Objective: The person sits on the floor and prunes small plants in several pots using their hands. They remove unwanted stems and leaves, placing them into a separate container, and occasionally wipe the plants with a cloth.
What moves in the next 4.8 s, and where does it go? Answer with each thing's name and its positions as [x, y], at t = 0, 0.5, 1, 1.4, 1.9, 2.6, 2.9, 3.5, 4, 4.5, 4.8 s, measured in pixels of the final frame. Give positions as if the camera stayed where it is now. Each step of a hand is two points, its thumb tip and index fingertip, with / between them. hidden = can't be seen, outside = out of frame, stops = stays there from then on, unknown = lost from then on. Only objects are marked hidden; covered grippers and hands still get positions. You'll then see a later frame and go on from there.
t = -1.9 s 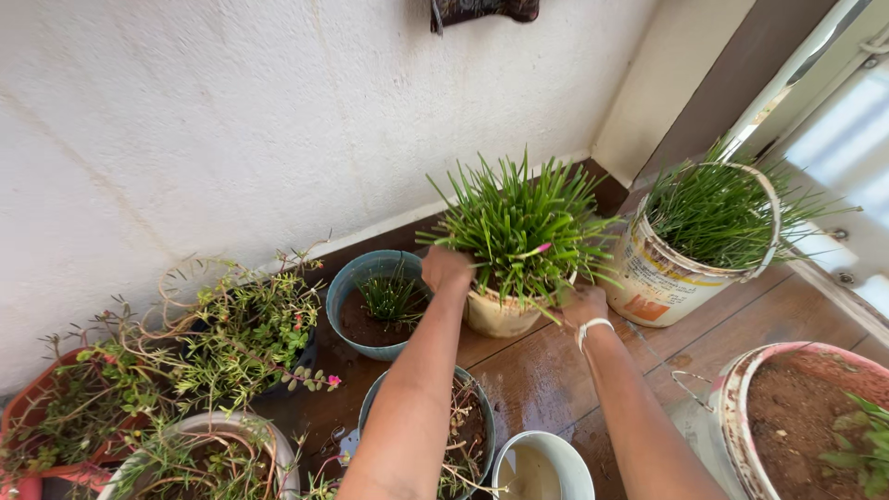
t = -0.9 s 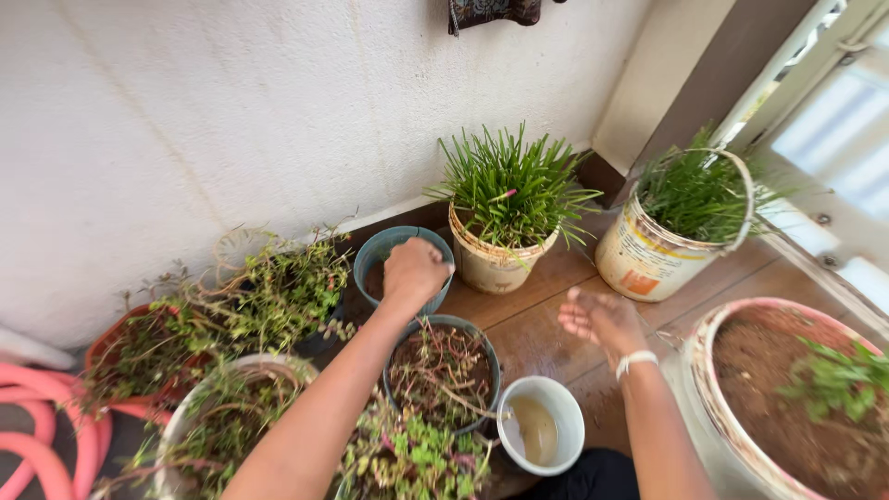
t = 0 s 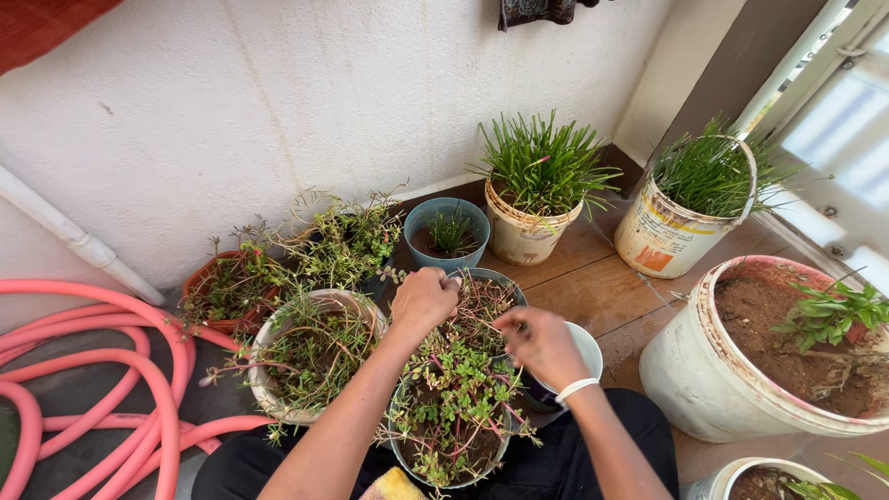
gray-blue pot of bare brown stems: [479, 311] [479, 311] [479, 311] [479, 311] [475, 324] [543, 288] [567, 280] stops
pale blue pot of leafy pink-stemmed succulent: [451, 414] [451, 414] [451, 414] [451, 414] [451, 414] [451, 414] [451, 414] [454, 419] [452, 418] [465, 391] [473, 353]
left hand: [453, 284]/[450, 296] [446, 294]/[457, 309] [429, 235]/[428, 254] [430, 245]/[438, 245] [436, 309]/[425, 304] [511, 266]/[500, 270] [534, 268]/[530, 264] [411, 395]/[405, 395] [401, 420]/[389, 431] [432, 396]/[414, 407] [451, 378]/[432, 390]
right hand: [506, 336]/[498, 326] [504, 332]/[496, 319] [536, 288]/[537, 287] [519, 265]/[518, 257] [522, 316]/[519, 306] [591, 288]/[589, 286] [616, 286]/[617, 283] [518, 389]/[533, 398] [513, 407]/[509, 423] [532, 394]/[523, 398] [538, 369]/[531, 365]

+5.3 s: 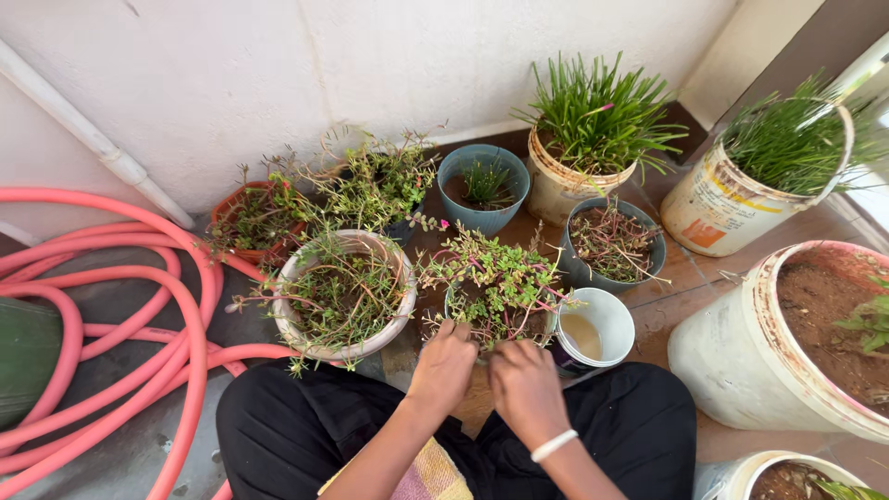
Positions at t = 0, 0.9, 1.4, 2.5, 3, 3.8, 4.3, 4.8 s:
pale blue pot of leafy pink-stemmed succulent: [500, 297] [498, 325] [503, 331] [502, 328] [498, 329] [503, 328] [503, 322] [504, 321]
left hand: [459, 367]/[471, 354] [468, 403]/[479, 389] [473, 409]/[481, 395] [471, 403]/[482, 394] [471, 394]/[476, 390] [469, 394]/[480, 387] [472, 392]/[483, 382] [501, 401]/[509, 390]
right hand: [494, 370]/[494, 368] [578, 341]/[574, 341] [603, 361]/[600, 360] [550, 382]/[549, 380] [559, 372]/[561, 373] [555, 385]/[563, 375] [648, 223]/[653, 217] [638, 334]/[630, 332]

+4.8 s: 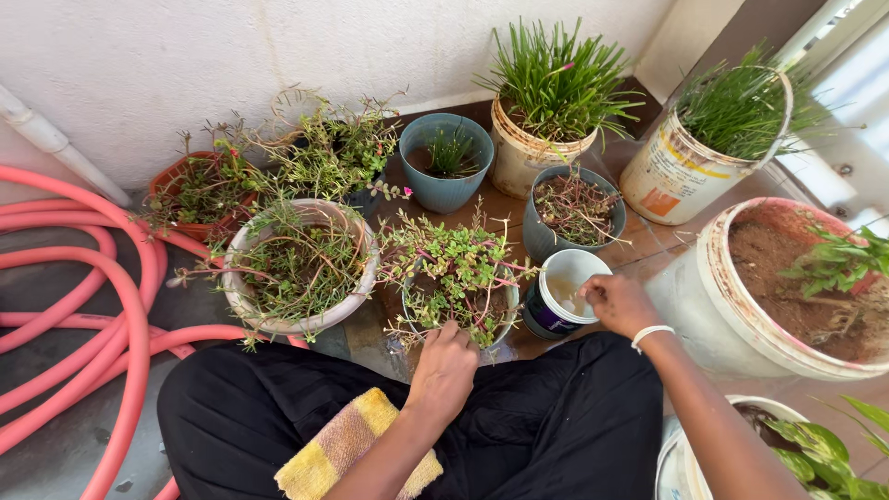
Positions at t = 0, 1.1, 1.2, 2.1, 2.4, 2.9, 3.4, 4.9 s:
pale blue pot of leafy pink-stemmed succulent: [460, 286] [467, 332] stops
left hand: [459, 366]/[467, 355] [491, 292]/[498, 291] [500, 287]/[506, 291] [465, 288]/[471, 288] [459, 283]/[460, 294] [492, 266]/[504, 277] [496, 257]/[491, 264] [498, 338]/[501, 350]
right hand: [589, 293]/[583, 292] [514, 244]/[517, 268] [499, 254]/[497, 274] [537, 291]/[543, 301] [561, 258]/[562, 262] [472, 231]/[479, 259] [479, 227]/[471, 247] [496, 315]/[493, 340]

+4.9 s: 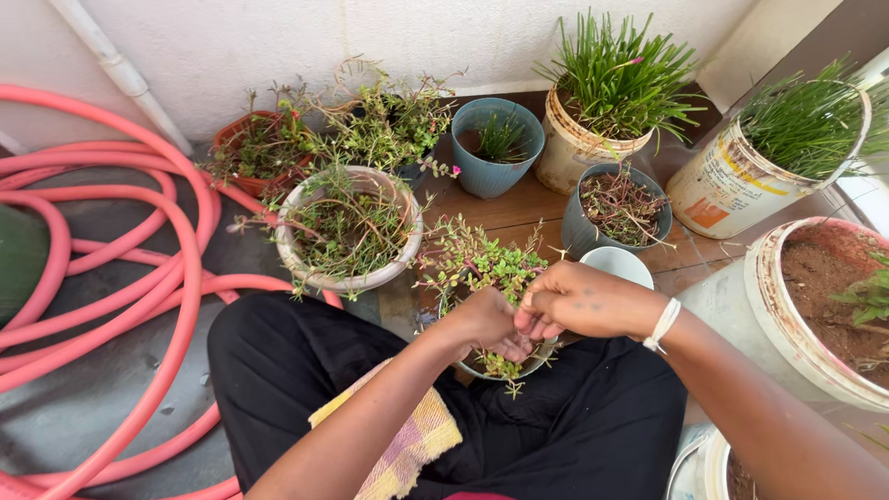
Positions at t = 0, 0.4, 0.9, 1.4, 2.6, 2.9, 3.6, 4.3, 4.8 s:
left hand: [526, 325]/[528, 337] [520, 331]/[529, 333] [501, 290]/[506, 290] [513, 257]/[532, 268] [534, 271]/[539, 261] [512, 268]/[504, 276] [505, 267]/[525, 278] [497, 325]/[490, 326] [485, 218]/[491, 225]
right hand: [531, 300]/[524, 325] [584, 290]/[550, 292] [574, 284]/[577, 299] [543, 225]/[573, 235] [575, 226]/[563, 239] [582, 267]/[577, 282] [549, 232]/[573, 242] [512, 284]/[530, 298] [514, 196]/[501, 218]

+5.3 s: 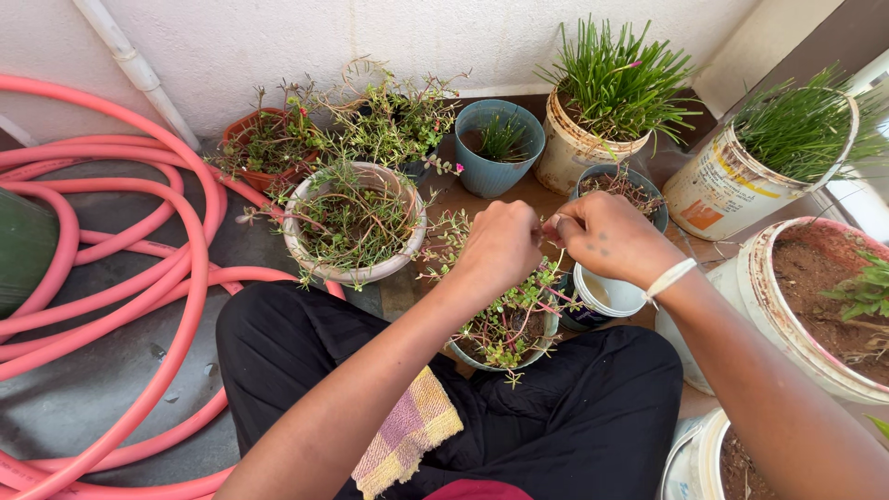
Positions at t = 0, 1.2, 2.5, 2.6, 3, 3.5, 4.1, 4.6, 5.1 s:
yellow and pink checked cloth: [407, 433] [407, 412] [525, 307] [530, 307] [514, 308] [508, 309] [526, 294] [528, 290] [578, 221]
left hand: [530, 243]/[533, 237] [423, 389]/[431, 379] [399, 257]/[488, 248] [412, 258]/[491, 257] [505, 312]/[517, 292] [516, 353]/[527, 317] [512, 318]/[515, 313] [531, 289]/[534, 254] [543, 219]/[554, 200]
right hand: [564, 222]/[554, 230] [532, 284]/[526, 269] [607, 287]/[595, 277] [604, 307]/[594, 294] [600, 302]/[573, 295] [525, 297]/[544, 275] [609, 267]/[600, 260] [605, 237]/[611, 205] [681, 217]/[689, 201]

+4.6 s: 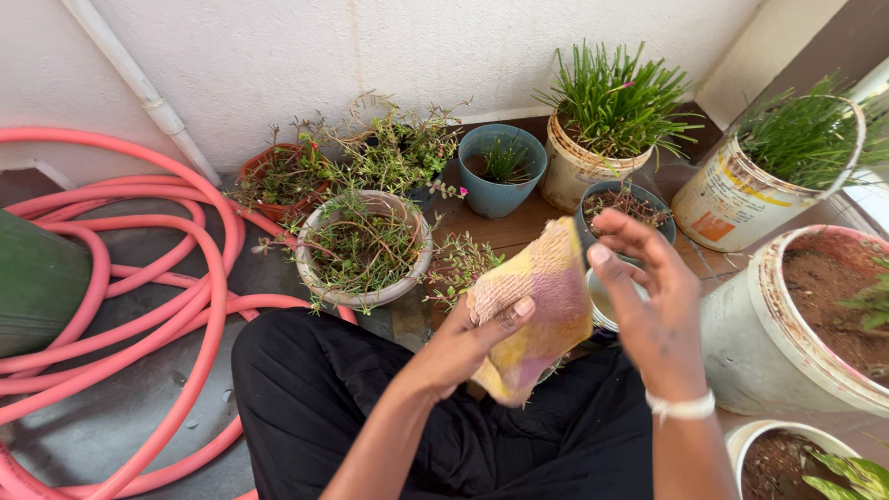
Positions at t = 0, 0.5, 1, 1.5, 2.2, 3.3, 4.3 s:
pale blue pot of leafy pink-stemmed succulent: [465, 278] [465, 278] [465, 278] [465, 278] [465, 278] [504, 321] [500, 324]
yellow and pink checked cloth: [535, 310] [579, 242] [558, 320] [544, 291] [562, 293] [552, 266] [543, 280]
left hand: [531, 309]/[535, 275] [536, 240]/[548, 222] [478, 263]/[529, 268] [520, 287]/[508, 261] [515, 297]/[510, 272] [471, 310]/[473, 300] [466, 336]/[464, 322]
right hand: [599, 256]/[604, 225] [668, 234]/[676, 219] [612, 237]/[600, 245] [603, 286]/[590, 269] [593, 298]/[603, 273] [560, 303]/[559, 267] [557, 312]/[531, 267]

